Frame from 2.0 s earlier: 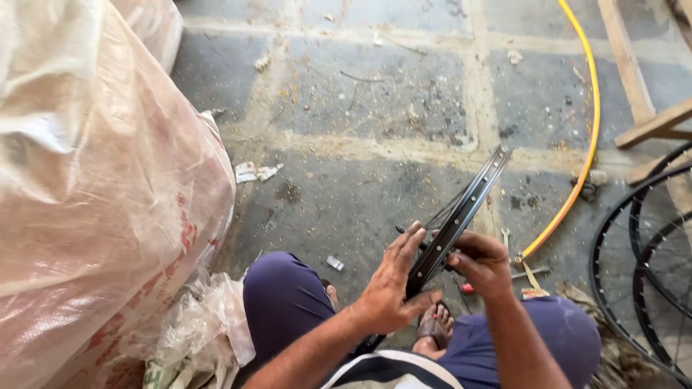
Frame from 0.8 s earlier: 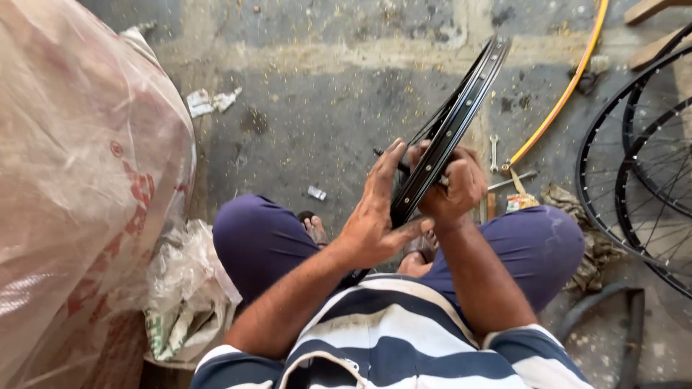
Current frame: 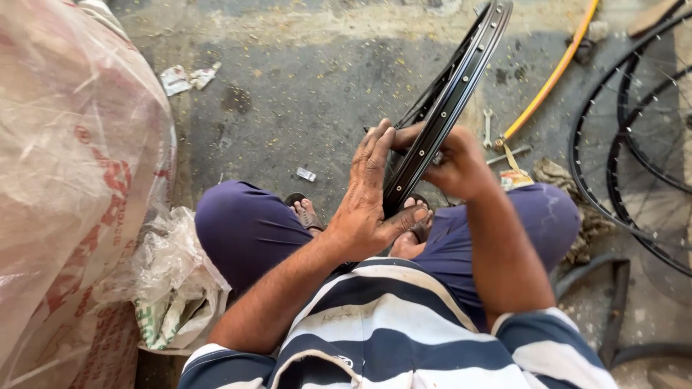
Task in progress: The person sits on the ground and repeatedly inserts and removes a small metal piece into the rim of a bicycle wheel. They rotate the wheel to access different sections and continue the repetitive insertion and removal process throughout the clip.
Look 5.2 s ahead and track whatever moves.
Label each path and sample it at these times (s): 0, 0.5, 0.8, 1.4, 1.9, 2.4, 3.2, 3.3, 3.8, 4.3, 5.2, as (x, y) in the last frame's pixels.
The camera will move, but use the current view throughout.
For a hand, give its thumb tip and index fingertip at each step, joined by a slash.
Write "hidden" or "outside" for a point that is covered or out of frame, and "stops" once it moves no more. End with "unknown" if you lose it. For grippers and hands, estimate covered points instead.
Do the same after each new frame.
left hand: (423, 212)/(385, 131) (418, 211)/(378, 131) (421, 212)/(380, 131) (420, 213)/(382, 131) (415, 212)/(377, 134) (451, 132)/(431, 49) (400, 209)/(382, 127) (402, 211)/(381, 129) (409, 145)/(435, 148) (402, 159)/(427, 154) (405, 161)/(425, 158)
right hand: (403, 168)/(401, 139) (420, 169)/(403, 139) (399, 140)/(423, 153) (405, 156)/(421, 135) (389, 148)/(399, 127) (409, 174)/(417, 164) (427, 146)/(411, 136) (422, 152)/(408, 134) (422, 177)/(429, 142) (409, 167)/(421, 141) (409, 172)/(424, 151)

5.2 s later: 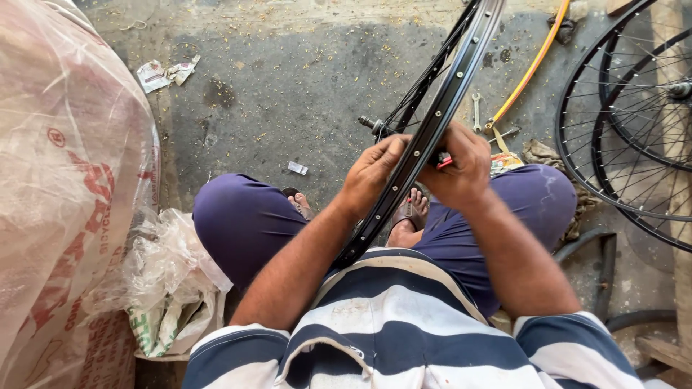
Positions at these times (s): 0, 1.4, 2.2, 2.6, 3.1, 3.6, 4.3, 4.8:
black spoked bicycle wheel: (422, 132) (402, 121) (403, 118) (400, 119) (399, 116) (405, 122) (412, 120) (413, 121)
left hand: (398, 146)/(417, 141) (421, 138)/(410, 44) (398, 189)/(369, 107) (396, 187)/(367, 107) (396, 186)/(367, 108) (410, 188)/(376, 113) (416, 195)/(365, 114) (413, 194)/(363, 117)
right hand: (403, 156)/(417, 133) (419, 140)/(415, 124) (408, 146)/(410, 105) (418, 143)/(417, 115) (405, 122)/(394, 108) (387, 128)/(415, 132) (383, 148)/(402, 117) (409, 165)/(395, 134)

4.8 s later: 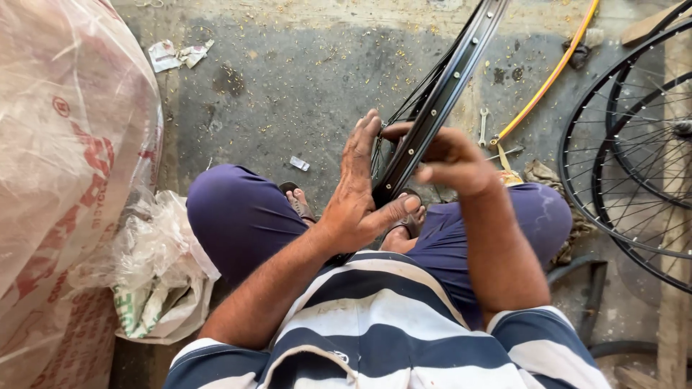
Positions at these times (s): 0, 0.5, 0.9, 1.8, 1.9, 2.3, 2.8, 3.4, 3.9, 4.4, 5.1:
black spoked bicycle wheel: (422, 130) (428, 132) (429, 133) (423, 133) (415, 135) (415, 136) (429, 145) (428, 147) (435, 145) (437, 147) (426, 142)
left hand: (414, 203)/(372, 121) (419, 207)/(379, 123) (420, 210)/(385, 126) (387, 229)/(382, 196) (386, 230)/(381, 195) (405, 126)/(425, 113) (444, 105)/(464, 135) (422, 141)/(445, 144) (416, 137)/(431, 133) (430, 136)/(444, 161) (405, 105)/(428, 99)
right hand: (412, 173)/(402, 141) (409, 161)/(429, 148) (415, 174)/(404, 133) (440, 123)/(425, 99) (427, 132)/(425, 95) (431, 138)/(445, 105) (443, 157)/(438, 117) (435, 162)/(438, 121) (410, 141)/(451, 157) (437, 176)/(434, 130) (429, 153)/(440, 141)

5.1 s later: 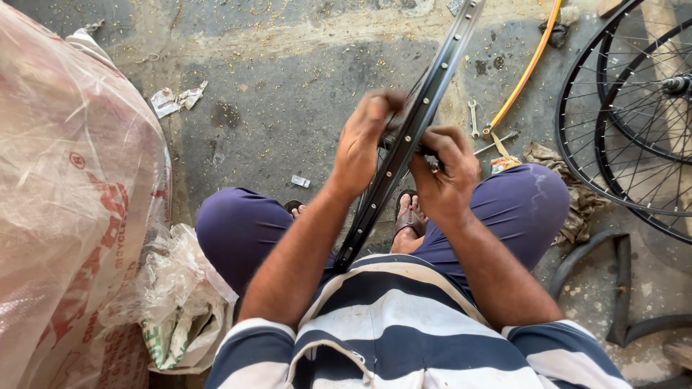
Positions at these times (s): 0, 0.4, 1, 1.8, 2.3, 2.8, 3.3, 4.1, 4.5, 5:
black spoked bicycle wheel: (404, 138) (393, 132) (397, 132) (395, 136) (392, 132) (387, 132) (392, 129) (413, 133) (414, 129) (412, 126)
small metal spoke key: hidden hidden hidden hidden (404, 149) (404, 128) hidden hidden hidden hidden
left hand: (375, 107)/(401, 99) (404, 162)/(390, 85) (396, 193)/(364, 121) (400, 184)/(370, 120) (398, 178)/(380, 123) (395, 175)/(375, 122) (397, 179)/(362, 117) (415, 195)/(374, 123) (418, 199)/(371, 127) (416, 197)/(369, 125)
right hand: (410, 149)/(417, 135) (418, 147)/(421, 131) (412, 127)/(392, 120) (404, 158)/(393, 124) (404, 132)/(393, 110) (401, 135)/(404, 119) (399, 125)/(388, 111) (423, 157)/(410, 127) (400, 156)/(386, 129) (404, 154)/(402, 129)

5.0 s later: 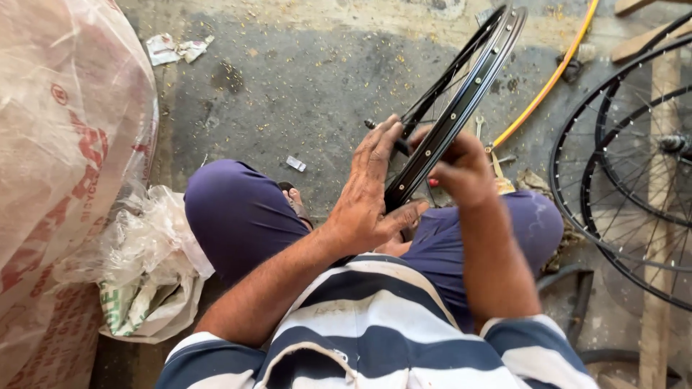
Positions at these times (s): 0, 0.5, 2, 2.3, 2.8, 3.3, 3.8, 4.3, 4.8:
black spoked bicycle wheel: (435, 135) (440, 143) (420, 143) (421, 141) (425, 147) (405, 136) (407, 138) (416, 142) (418, 143)
left hand: (425, 208)/(394, 126) (429, 214)/(400, 131) (365, 163)/(380, 152) (413, 131)/(434, 139) (379, 120)/(438, 150) (455, 133)/(433, 46) (403, 190)/(401, 109) (410, 195)/(397, 114) (411, 200)/(387, 115)
right hand: (419, 161)/(420, 135) (437, 172)/(442, 150) (412, 147)/(438, 139) (431, 157)/(435, 132) (410, 153)/(429, 144) (411, 156)/(419, 142) (420, 134)/(427, 119) (442, 121)/(426, 111) (436, 157)/(412, 122)

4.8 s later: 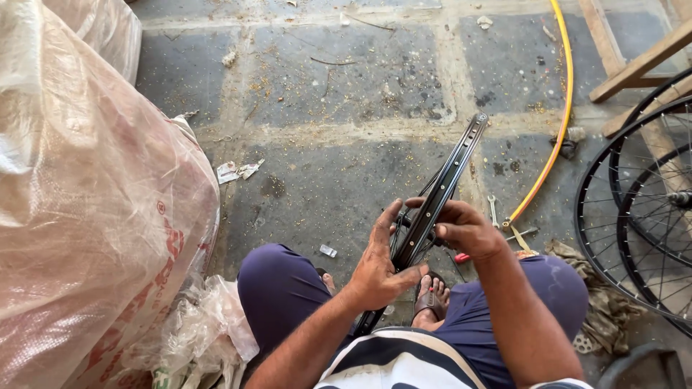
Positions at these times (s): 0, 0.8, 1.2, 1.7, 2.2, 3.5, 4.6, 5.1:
black spoked bicycle wheel: (422, 221) (431, 224) (435, 222) (430, 221) (427, 224) (415, 224) (431, 224) (439, 226)
left hand: (422, 269)/(393, 203) (429, 280)/(400, 212) (432, 281)/(402, 213) (427, 278)/(395, 212) (422, 278)/(408, 238) (374, 266)/(390, 255) (392, 199)/(446, 222) (420, 212)/(434, 211)
right hand: (440, 232)/(416, 206) (447, 240)/(429, 211) (428, 243)/(416, 217) (439, 237)/(421, 217) (437, 227)/(427, 218) (426, 216)/(435, 202) (422, 227)/(440, 217) (422, 227)/(448, 226)

